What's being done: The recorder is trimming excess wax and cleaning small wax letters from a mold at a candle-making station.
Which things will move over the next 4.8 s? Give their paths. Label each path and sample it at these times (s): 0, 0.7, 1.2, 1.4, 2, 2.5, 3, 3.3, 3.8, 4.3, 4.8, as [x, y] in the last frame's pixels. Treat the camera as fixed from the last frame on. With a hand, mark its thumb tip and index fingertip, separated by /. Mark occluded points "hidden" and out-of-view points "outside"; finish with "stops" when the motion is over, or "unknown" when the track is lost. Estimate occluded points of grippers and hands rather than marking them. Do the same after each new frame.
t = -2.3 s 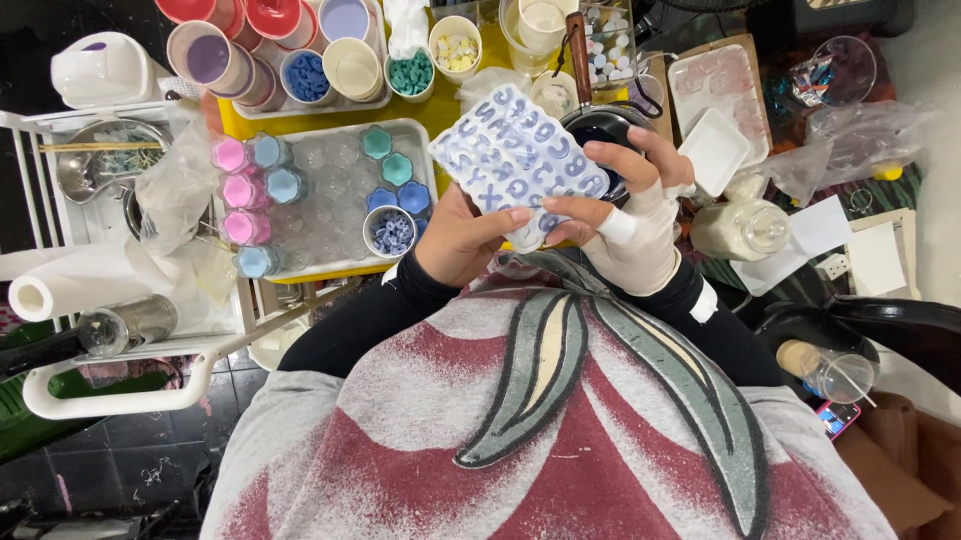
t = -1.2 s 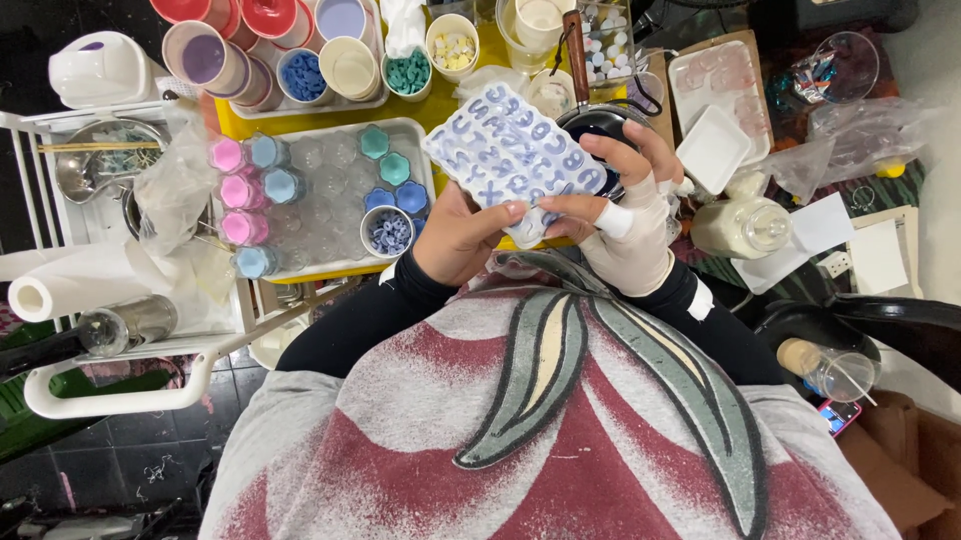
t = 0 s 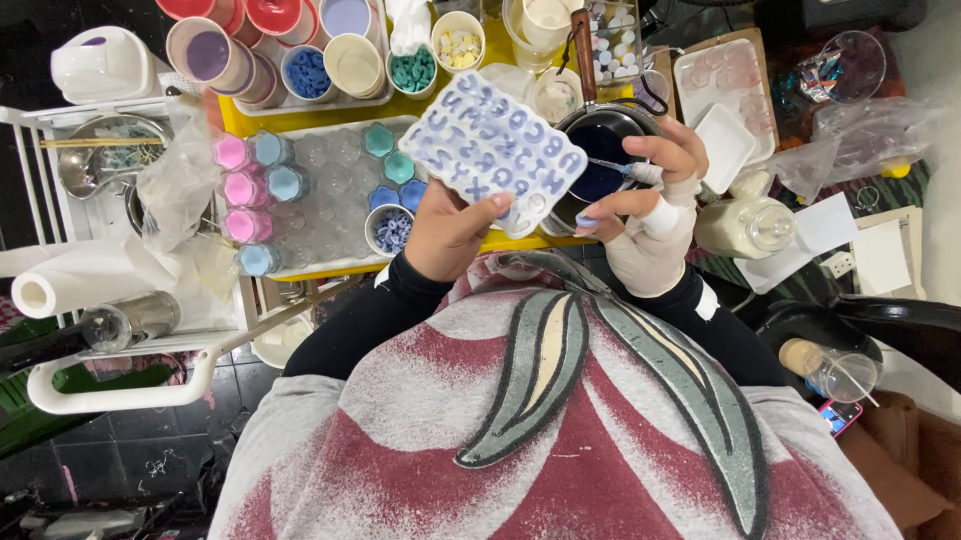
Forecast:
white silicone alphabet mold: [493, 152] [324, 185] [345, 185] [360, 180] [408, 176] [449, 185] [459, 192] [459, 192] [465, 192] [475, 175] [519, 131]
small pale blue wax letter: [587, 222] [444, 219] [432, 214] hidden hidden hidden hidden hidden hidden hidden hidden
left hand: [503, 201]/[489, 140] [351, 220]/[315, 181] [369, 222]/[337, 179] [382, 219]/[349, 175] [427, 222]/[409, 170] [474, 233]/[461, 179] [478, 233]/[475, 184] [477, 232]/[476, 189] [481, 230]/[480, 183] [497, 222]/[495, 170] [536, 181]/[531, 132]
right hand: [570, 220]/[594, 217] [444, 233]/[444, 220] [440, 234]/[435, 218] [461, 253]/[447, 229] [516, 189]/[519, 161] [499, 249]/[502, 204] [504, 256]/[503, 221] [505, 255]/[503, 221] [514, 244]/[510, 227] [536, 235]/[526, 215] [582, 200]/[603, 186]

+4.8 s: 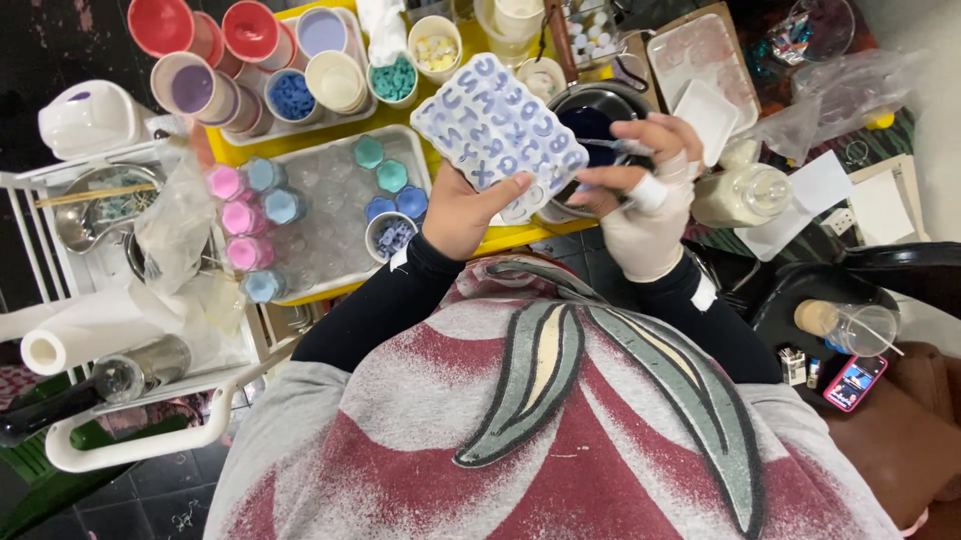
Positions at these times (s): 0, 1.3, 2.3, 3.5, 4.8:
white silicone alphabet mold: [499, 135] [482, 151] [451, 154] [482, 164] [495, 171]
left hand: [522, 182]/[511, 134] [502, 185]/[496, 139] [477, 196]/[463, 152] [458, 198]/[477, 140] [495, 220]/[498, 152]
right hand: [570, 195]/[588, 178] [536, 200]/[530, 182] [558, 168]/[563, 133] [554, 242]/[572, 178] [542, 248]/[533, 213]

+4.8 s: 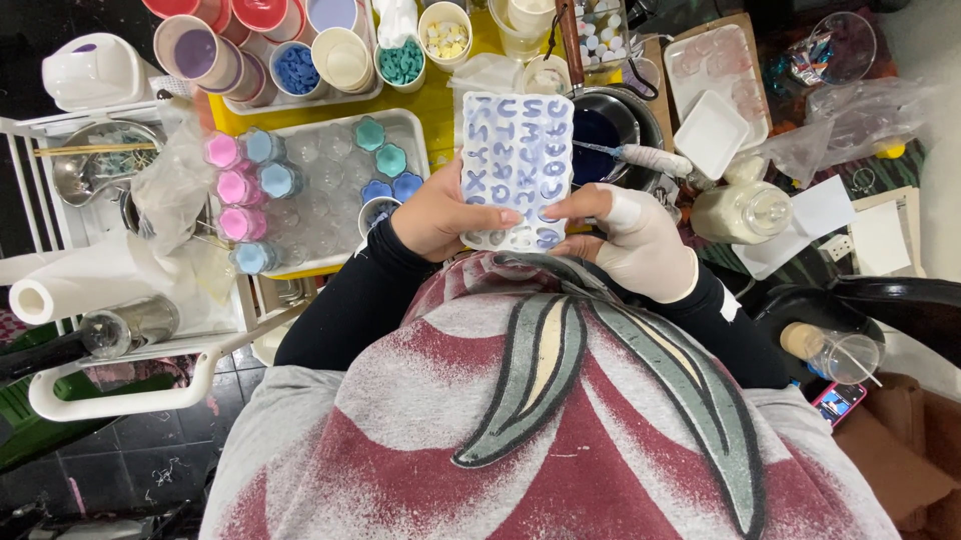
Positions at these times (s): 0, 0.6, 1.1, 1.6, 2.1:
white silicone alphabet mold: [515, 170] [515, 170] [512, 167] [547, 146] [528, 120]
left hand: [509, 219]/[519, 150] [508, 215]/[523, 151] [510, 211]/[525, 157] [544, 184]/[559, 132] [541, 167]/[526, 106]
right hand: [555, 252]/[550, 217] [553, 247]/[539, 224] [561, 244]/[544, 219] [575, 211]/[585, 184] [595, 186]/[603, 163]

